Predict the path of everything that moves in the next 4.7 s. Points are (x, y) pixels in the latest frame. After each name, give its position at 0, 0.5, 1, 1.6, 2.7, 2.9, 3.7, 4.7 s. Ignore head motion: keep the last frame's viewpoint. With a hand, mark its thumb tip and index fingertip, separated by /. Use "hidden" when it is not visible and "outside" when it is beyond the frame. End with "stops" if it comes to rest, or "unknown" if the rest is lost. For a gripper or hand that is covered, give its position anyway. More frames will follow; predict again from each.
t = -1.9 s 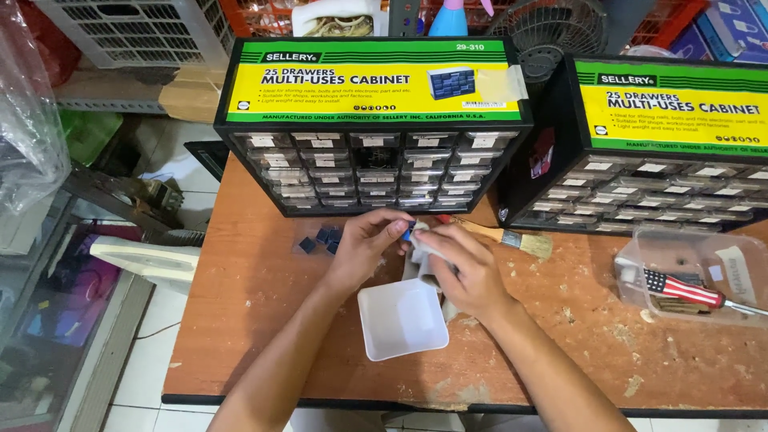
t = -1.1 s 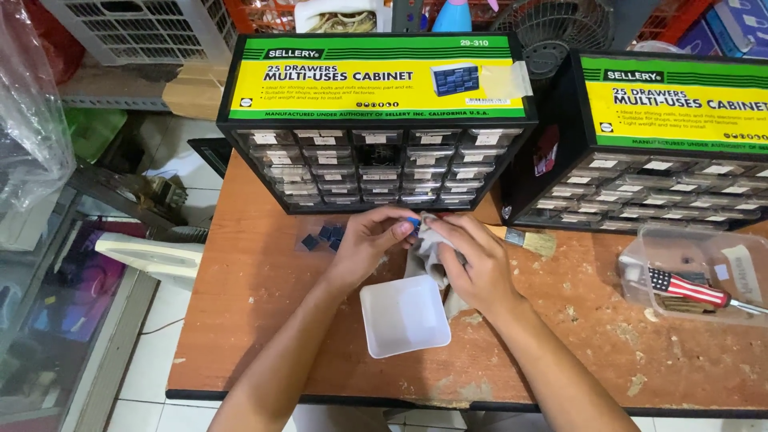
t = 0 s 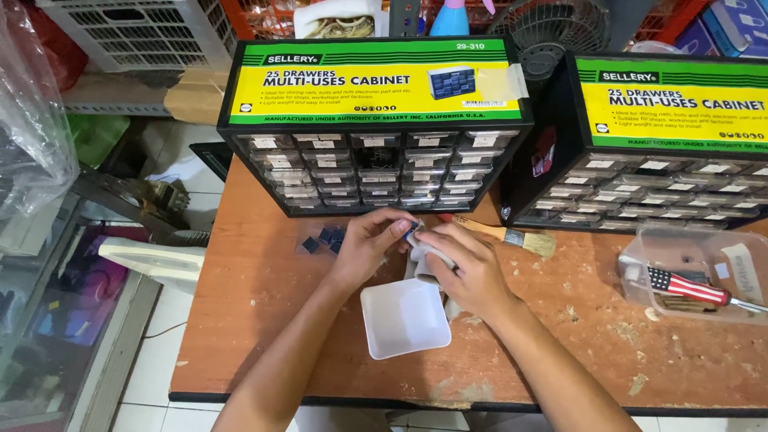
left hand: (407, 221)/(414, 215) (407, 223)/(413, 216) (407, 223)/(414, 215) (410, 225)/(415, 217) (417, 234)/(418, 215) (420, 238)/(421, 219) (413, 229)/(415, 214) (410, 222)/(415, 221)
right hand: (427, 247)/(415, 237) (431, 241)/(420, 231) (425, 246)/(413, 234) (431, 245)/(419, 237) (437, 243)/(428, 237) (439, 238)/(430, 232) (433, 241)/(428, 235) (433, 244)/(425, 235)

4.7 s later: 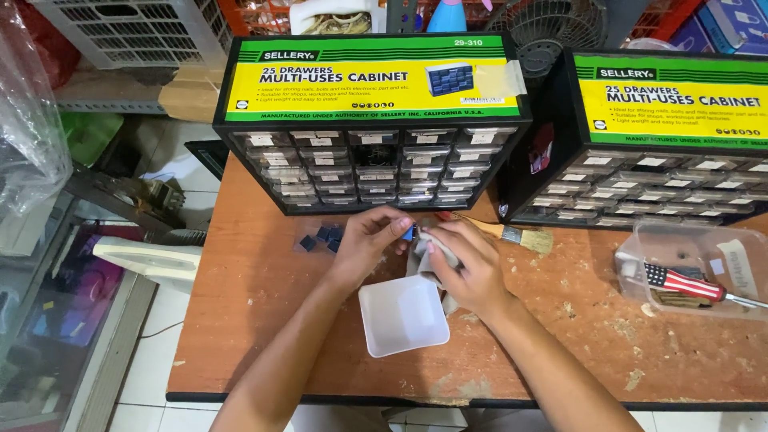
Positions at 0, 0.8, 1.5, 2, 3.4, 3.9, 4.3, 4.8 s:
small blue component: (408, 233) (406, 227) (412, 223) hidden (345, 233) (353, 233) (347, 233) (347, 239)
left hand: (408, 220)/(412, 219) (403, 217)/(408, 214) (410, 225)/(414, 214) (418, 236)/(416, 220) (349, 244)/(344, 229) (350, 243)/(344, 236) (333, 241)/(336, 235) (343, 245)/(342, 237)
right hand: (431, 242)/(423, 233) (424, 235)/(411, 230) (445, 226)/(436, 215) (419, 242)/(421, 231) (434, 226)/(435, 229) stops

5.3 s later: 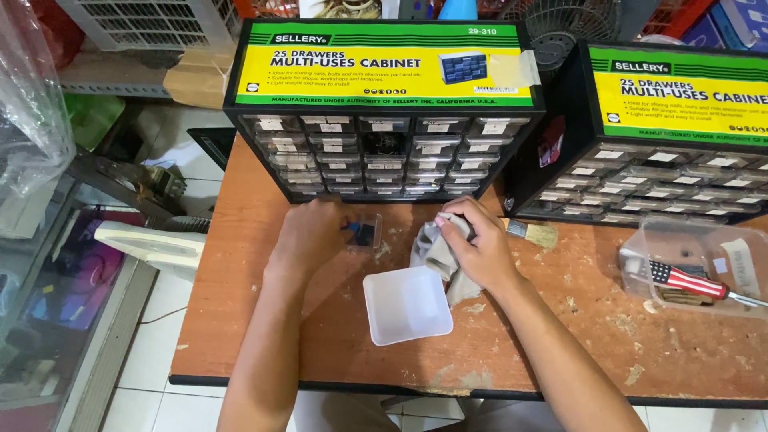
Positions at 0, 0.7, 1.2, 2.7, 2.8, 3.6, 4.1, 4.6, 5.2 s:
small blue component: (353, 227) (352, 225) (372, 217) hidden hidden hidden hidden hidden hidden
grey cloth: (438, 252) (439, 252) (444, 253) (425, 262) (418, 269) (402, 271) (402, 266) (404, 252) (460, 258)
clear plastic drawer: (352, 232) (350, 229) (376, 221) (395, 185) (386, 184) (379, 189) (379, 178) (380, 141) (382, 125)
left hand: (345, 231)/(336, 227) (340, 225)/(344, 211) (326, 249)/(353, 203) (364, 186)/(362, 163) (355, 182)/(356, 162) (372, 231)/(361, 163) (375, 223)/(360, 158) (375, 190)/(369, 188) (393, 234)/(388, 233)
right hand: (441, 217)/(442, 222) (441, 220)/(441, 219) (441, 218)/(442, 214) (399, 241)/(410, 193) (393, 240)/(403, 195) (402, 232)/(413, 193) (401, 224)/(415, 180) (402, 158)/(412, 196) (433, 297)/(436, 261)

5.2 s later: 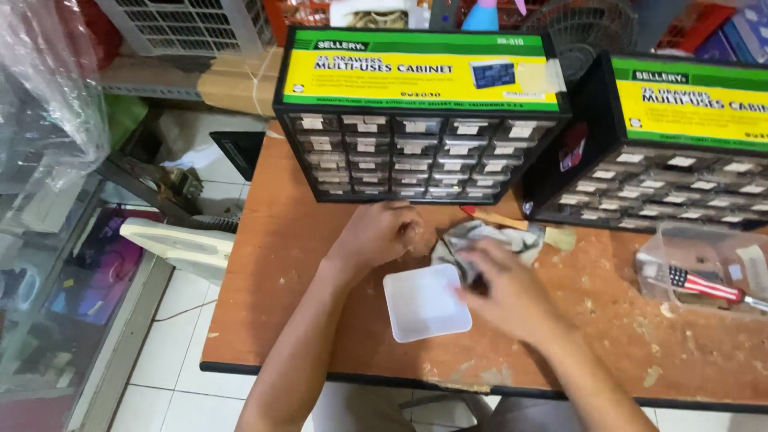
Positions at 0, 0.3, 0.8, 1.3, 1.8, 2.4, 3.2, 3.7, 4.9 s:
grey cloth: (486, 244) (486, 244) (486, 244) (486, 244) (497, 247) (551, 270) stops
white square tray: (427, 302) (428, 276) (401, 241) (379, 269) (401, 263) (445, 276) stops
clear plastic drawer: (469, 128) (469, 128) (469, 128) (469, 128) (469, 128) (469, 128) (466, 176) (466, 178) (440, 201)
small blue component: hidden hidden hidden hidden hidden hidden (466, 155) (465, 157) (440, 174)
small blue component: hidden hidden hidden hidden hidden hidden (448, 165) (446, 166) (451, 186)
left hand: (416, 230)/(411, 229) (404, 210)/(409, 212) (402, 251)/(411, 198) (391, 198)/(398, 184) (399, 238)/(397, 240) (431, 244)/(433, 230) (420, 204)/(438, 201) (411, 191)/(455, 181) (426, 210)/(444, 197)
right hand: (455, 292)/(458, 257) (454, 253)/(464, 249) (402, 279)/(419, 211) (376, 303)/(393, 243) (431, 262)/(442, 229) (490, 227)/(493, 225) (481, 215)/(483, 236) (481, 205)/(485, 224) (497, 246)/(491, 257)

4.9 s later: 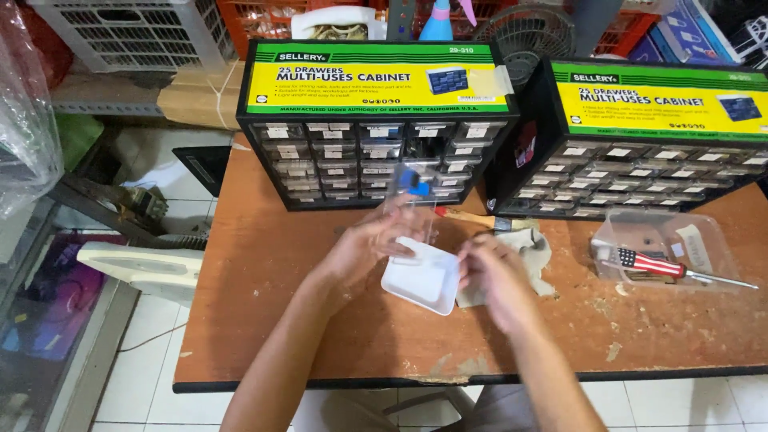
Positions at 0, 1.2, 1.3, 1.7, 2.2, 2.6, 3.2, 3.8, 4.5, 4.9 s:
clear plastic drawer: (409, 204) (382, 204) (383, 205) (385, 201) (392, 204) (396, 205) (404, 212) (398, 206) (397, 206) (390, 208)
wooden paintbrush with red tip: (485, 221) (498, 197) (486, 208) (455, 218) (467, 227) (445, 240) (464, 225) (437, 250) (452, 239) (460, 236)
small blue component: (408, 179) (389, 274) stops
small blue component: (419, 190) (463, 268) (463, 268) hidden hidden hidden hidden hidden hidden hidden
left hand: (397, 214)/(414, 201) (377, 209)/(378, 180) (380, 209)/(379, 177) (386, 208)/(382, 170) (394, 212)/(390, 173) (375, 202)/(390, 179) (381, 199)/(405, 189) (399, 207)/(400, 175) (391, 199)/(396, 172) (367, 197)/(396, 179)
right hand: (467, 244)/(462, 256) (506, 209)/(507, 201) (484, 218)/(490, 214) (423, 222)/(415, 215) (442, 228)/(435, 220) (426, 239)/(421, 233) (444, 229)/(441, 211) (424, 256)/(416, 251) (432, 244)/(426, 240) (440, 236)/(425, 221)

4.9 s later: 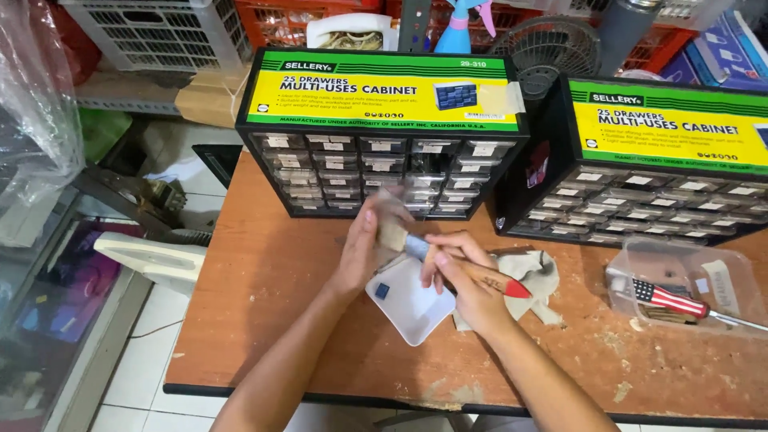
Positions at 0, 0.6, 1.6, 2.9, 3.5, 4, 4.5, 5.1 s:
clear plastic drawer: (394, 220) (408, 232) (407, 226) (399, 222) (388, 222) (390, 217) (393, 226) (399, 226)
wooden paintbrush with red tip: (452, 262) (464, 248) (444, 258) (449, 262) (442, 266) (444, 266) (443, 258) (450, 252)
left hand: (369, 208)/(402, 189) (383, 208)/(427, 219) (387, 208)/(411, 199) (388, 222)/(402, 187) (376, 212)/(406, 183) (361, 196)/(402, 183) (378, 200)/(419, 194) (379, 201)/(406, 196)
right hand: (441, 254)/(427, 236) (458, 240)/(456, 220) (429, 257)/(428, 248) (428, 261)/(419, 251) (429, 261)/(420, 248) (429, 261)/(417, 256) (430, 258)/(426, 238) (442, 249)/(441, 236)

